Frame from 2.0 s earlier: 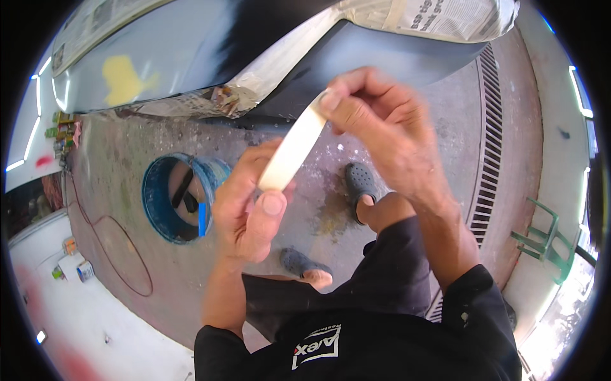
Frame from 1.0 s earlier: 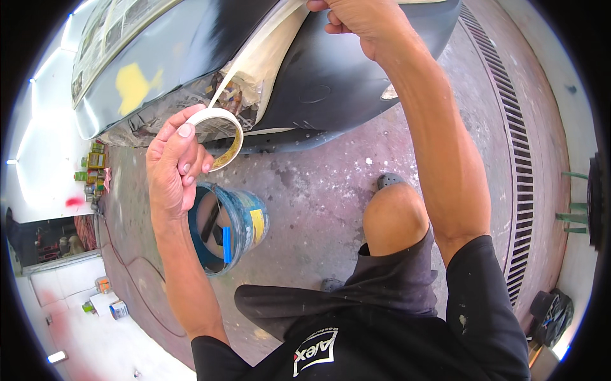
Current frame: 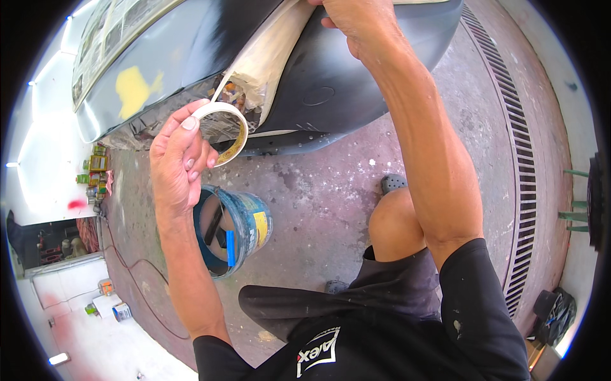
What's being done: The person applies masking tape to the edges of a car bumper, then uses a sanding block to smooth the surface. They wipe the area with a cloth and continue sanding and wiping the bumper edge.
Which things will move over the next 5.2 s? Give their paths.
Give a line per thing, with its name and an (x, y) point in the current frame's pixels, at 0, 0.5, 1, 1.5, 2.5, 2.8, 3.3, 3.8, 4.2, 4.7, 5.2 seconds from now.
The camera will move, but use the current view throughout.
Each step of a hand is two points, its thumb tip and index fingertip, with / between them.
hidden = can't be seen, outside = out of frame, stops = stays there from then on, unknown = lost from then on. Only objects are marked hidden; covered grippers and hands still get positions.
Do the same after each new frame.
roll of masking tape: (219, 134) (217, 135) (213, 132) (215, 136) (212, 135) (212, 132) (216, 132) (223, 141) (223, 141) (220, 137) (268, 192)
left hand: (187, 120)/(203, 103) (193, 119)/(205, 105) (208, 119)/(206, 92) (206, 122)/(213, 98) (205, 126)/(212, 101) (210, 121)/(217, 99) (217, 123)/(227, 101) (211, 120)/(224, 96) (204, 119)/(223, 95) (214, 116)/(224, 93) (221, 113)/(231, 89)
right hand: outside outside/(303, 3) outside outside/(306, 1) outside outside (280, 5)/outside (281, 17)/outside (276, 16)/outside (278, 16)/outside (236, 78)/(307, 7)

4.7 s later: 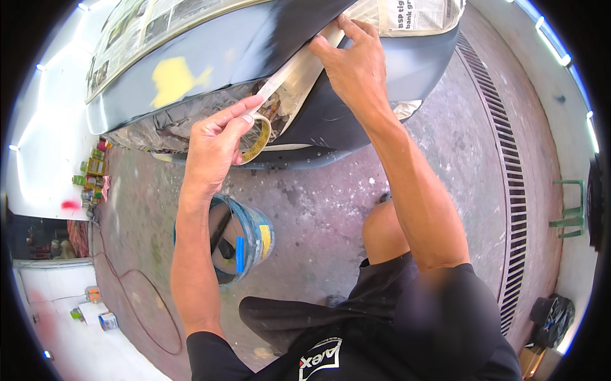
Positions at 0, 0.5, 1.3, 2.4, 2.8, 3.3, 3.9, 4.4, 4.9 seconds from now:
roll of masking tape: (250, 138) (289, 200) (327, 258) (290, 218) (312, 238) (315, 153) (324, 130) (330, 223) (321, 319)
short piece of masking tape: hidden hidden hidden (318, 108) (293, 85) (301, 80) (295, 79) hidden hidden
left hand: (248, 118)/(257, 99) (255, 117)/(263, 97) (333, 259)/(327, 241) (341, 223)/(330, 211) (342, 234)/(337, 226) (339, 148)/(286, 113) (338, 130)/(282, 99) (337, 222)/(323, 208) (356, 294)/(317, 289)
right hand: (314, 38)/(338, 20) (272, 87)/(334, 34) (255, 121)/(303, 62) (324, 97)/(334, 101) (291, 89)/(307, 81) (300, 77)/(325, 68) (306, 68)/(346, 89) (300, 212)/(319, 208) (361, 251)/(382, 243)

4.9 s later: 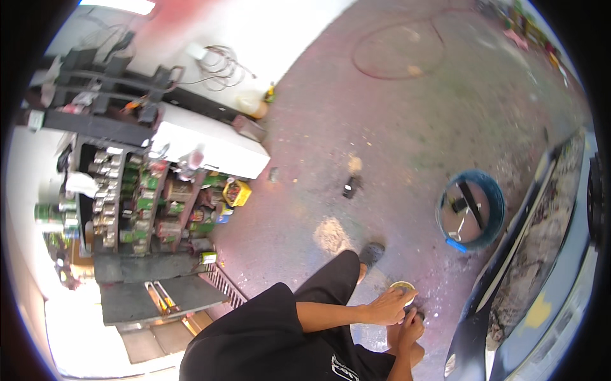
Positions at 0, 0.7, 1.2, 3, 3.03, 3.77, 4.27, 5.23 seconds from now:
roll of masking tape: (402, 292) (246, 207) (146, 88) (138, 87) (138, 87) hidden hidden hidden
left hand: (401, 310)/(416, 291) (282, 226)/(283, 207) (177, 85)/(170, 77) (160, 146)/(158, 148) (171, 161)/(169, 163) (244, 358)/(254, 361) (195, 362)/(202, 363) outside
right hand: (414, 309)/(409, 319) (424, 312)/(420, 325) (371, 282)/(370, 291) (381, 249)/(386, 250) (381, 241)/(385, 243) (247, 258)/(254, 256) (194, 364)/(207, 359) (203, 366)/(206, 362)

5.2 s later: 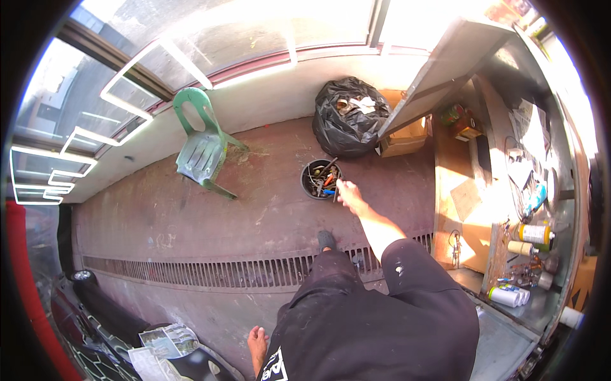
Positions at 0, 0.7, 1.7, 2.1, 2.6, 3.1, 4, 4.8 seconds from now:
left hand: (261, 327)/(257, 325) (325, 339)/(330, 337) (339, 379)/(341, 375) outside outside outside outside outside
right hand: (338, 181)/(341, 190) (307, 231)/(312, 230) (251, 360)/(252, 355) outside outside outside outside outside

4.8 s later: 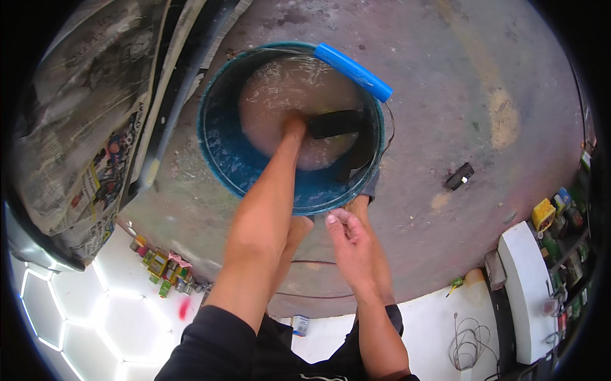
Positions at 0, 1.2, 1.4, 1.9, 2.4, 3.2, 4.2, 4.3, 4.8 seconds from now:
blue plastic bucket: (290, 129) (290, 129) (290, 129) (290, 129) (290, 129) (290, 129) (301, 116) (303, 119) (300, 165)
folded dark and yellow sandpaper: hidden (290, 131) (290, 136) (274, 135) (292, 172) (263, 185) (204, 237) (207, 236) (220, 236)
left hand: (299, 111)/(296, 107) (263, 118)/(259, 115) (257, 123)/(255, 122) (257, 145)/(254, 144) (272, 200)/(269, 191) (260, 201)/(263, 192) (206, 240)/(206, 230) (209, 239)/(210, 230) (223, 243)/(224, 234)
right hand: (329, 217)/(330, 212) (333, 208)/(329, 212) (333, 207)/(330, 211) (332, 206)/(330, 213) (335, 202)/(319, 211) (319, 210)/(326, 207) (290, 183)/(316, 177) (286, 185)/(312, 180) (276, 209)/(295, 208)

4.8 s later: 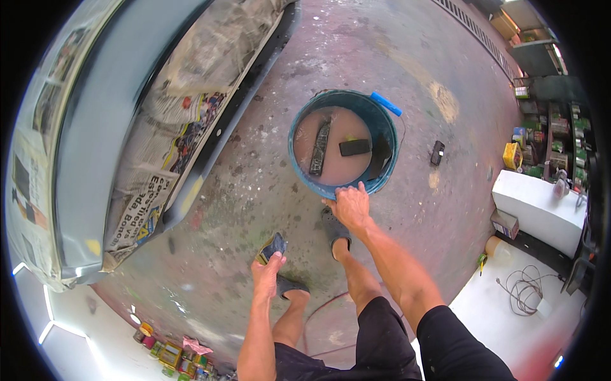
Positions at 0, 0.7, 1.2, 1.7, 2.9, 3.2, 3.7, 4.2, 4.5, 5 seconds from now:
folded dark and yellow sandpaper: (272, 249) (312, 218) hidden hidden hidden hidden hidden hidden hidden hidden
left hand: (278, 253)/(276, 247) (312, 227)/(306, 210) (371, 192)/(342, 161) (433, 236)/(398, 208) outside (486, 0)/outside outside outside (505, 6)/(500, 8) (510, 18)/(505, 23)
right hand: (325, 201)/(339, 198) (384, 304)/(386, 304) (393, 327)/(387, 332) (438, 300)/(427, 297) (539, 42)/(533, 47) unknown

